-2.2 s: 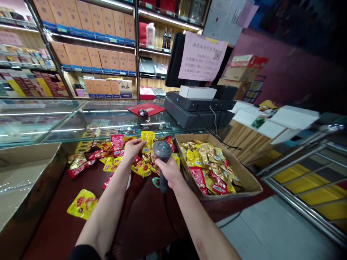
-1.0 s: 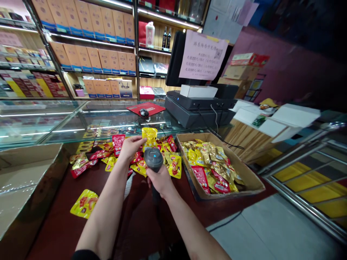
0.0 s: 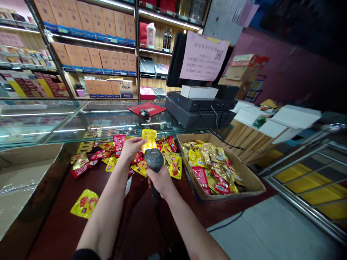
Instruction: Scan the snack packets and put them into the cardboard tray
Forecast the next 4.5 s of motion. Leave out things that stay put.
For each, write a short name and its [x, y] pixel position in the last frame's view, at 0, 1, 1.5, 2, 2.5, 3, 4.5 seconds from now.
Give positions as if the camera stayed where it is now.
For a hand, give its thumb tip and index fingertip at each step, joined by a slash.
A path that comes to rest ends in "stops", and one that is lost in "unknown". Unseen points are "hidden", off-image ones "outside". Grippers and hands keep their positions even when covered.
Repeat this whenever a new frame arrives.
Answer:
handheld barcode scanner: [155, 169] [235, 144] [244, 143] [151, 168] [108, 192] [139, 178] [162, 172]
yellow snack packet: [149, 139] [213, 137] hidden hidden hidden hidden hidden
yellow snack packet: [85, 204] [85, 204] [85, 204] [85, 204] [85, 204] [129, 181] [153, 140]
left hand: [148, 141]/[147, 139] [211, 125]/[213, 131] [205, 129]/[204, 135] [94, 157]/[106, 157] [61, 207]/[74, 199] [126, 178]/[122, 169] [153, 139]/[152, 139]
right hand: [147, 171]/[149, 175] [228, 138]/[223, 135] [237, 139]/[232, 136] [142, 168]/[141, 165] [97, 193]/[99, 191] [129, 179]/[129, 175] [153, 173]/[154, 175]

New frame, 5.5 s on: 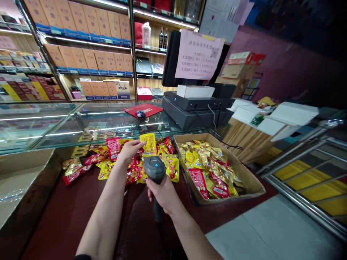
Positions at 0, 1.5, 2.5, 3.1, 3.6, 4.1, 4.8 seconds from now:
handheld barcode scanner: [156, 179] [245, 140] [146, 175] [154, 179] [161, 180] [154, 195] [149, 182]
red snack packet: [134, 173] hidden [129, 179] [132, 180] [145, 175] [147, 161] [142, 151]
left hand: [146, 143]/[146, 143] [208, 128]/[207, 130] [130, 184]/[130, 174] [136, 175]/[137, 173] [142, 170]/[140, 170] [147, 162]/[141, 160] [142, 153]/[137, 151]
right hand: [145, 180]/[149, 187] [237, 134]/[232, 132] [139, 173]/[141, 171] [147, 178]/[144, 171] [154, 180]/[155, 180] [145, 198]/[146, 199] [140, 184]/[141, 189]

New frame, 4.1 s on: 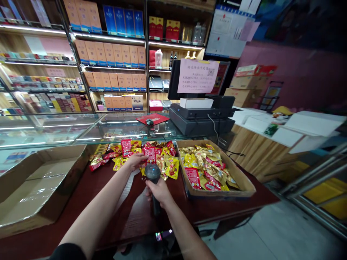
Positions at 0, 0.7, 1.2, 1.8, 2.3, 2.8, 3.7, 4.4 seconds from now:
handheld barcode scanner: [153, 181] [150, 171] [149, 171] [167, 158] [222, 152] [189, 161] [167, 168] [157, 161]
red snack packet: [150, 155] [146, 147] [146, 146] [154, 157] [201, 149] hidden hidden hidden
gold snack packet: hidden hidden hidden hidden hidden [162, 159] [154, 159] [143, 158]
left hand: [150, 157]/[146, 156] [146, 149]/[144, 149] [145, 147]/[142, 147] [151, 153]/[151, 155] [193, 136]/[197, 145] [150, 146]/[154, 152] [147, 162]/[151, 161] [145, 160]/[144, 159]
right hand: [146, 182]/[147, 184] [143, 171]/[144, 174] [142, 171]/[142, 175] [162, 153]/[164, 155] [214, 146]/[213, 145] [183, 156]/[181, 153] [162, 163]/[162, 162] [151, 159]/[150, 156]

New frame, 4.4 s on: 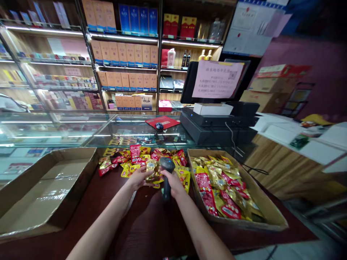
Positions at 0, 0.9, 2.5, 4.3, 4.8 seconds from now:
handheld barcode scanner: [167, 174] [162, 179] [159, 179] [251, 175] [180, 177]
gold snack packet: [152, 169] [151, 162] [151, 148] hidden hidden
left hand: [154, 172]/[153, 169] [150, 157]/[151, 158] [155, 148]/[151, 147] [205, 148]/[207, 158] [148, 156]/[153, 163]
right hand: [161, 172]/[160, 168] [156, 177]/[155, 173] [151, 177]/[153, 184] [242, 169]/[238, 165] [174, 174]/[173, 172]

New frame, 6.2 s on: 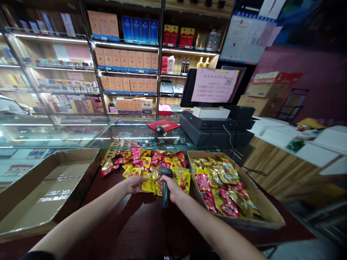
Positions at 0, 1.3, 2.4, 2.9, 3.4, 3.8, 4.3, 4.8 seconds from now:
handheld barcode scanner: hidden [165, 177] [158, 180] [165, 176] [206, 185] [264, 206] [249, 193] [199, 183]
yellow snack packet: [149, 182] [156, 152] [154, 154] [154, 158] [180, 177] [220, 190] [223, 206] [223, 206]
left hand: [149, 179]/[152, 180] [158, 151]/[155, 150] [157, 153]/[155, 153] [157, 156]/[153, 157] [175, 163]/[180, 170] [213, 166]/[225, 182] [189, 158]/[193, 167] [148, 165]/[152, 168]

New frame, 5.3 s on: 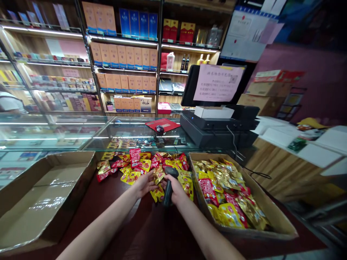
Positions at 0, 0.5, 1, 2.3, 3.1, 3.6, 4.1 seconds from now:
handheld barcode scanner: [170, 182] [169, 176] [162, 174] [161, 194] [162, 195] [168, 183] [190, 181]
gold snack packet: [158, 174] [153, 173] [147, 175] [148, 164] [150, 165] [153, 173] [173, 174]
left hand: [154, 171]/[158, 174] [150, 175]/[152, 178] [149, 168]/[148, 167] [156, 161]/[152, 161] [155, 160]/[151, 160] [156, 165]/[152, 165] [166, 156]/[172, 167]
right hand: [165, 176]/[164, 176] [161, 171]/[162, 170] [153, 174]/[153, 170] [152, 193]/[155, 199] [153, 194]/[156, 199] [161, 184]/[161, 179] [182, 169]/[184, 169]

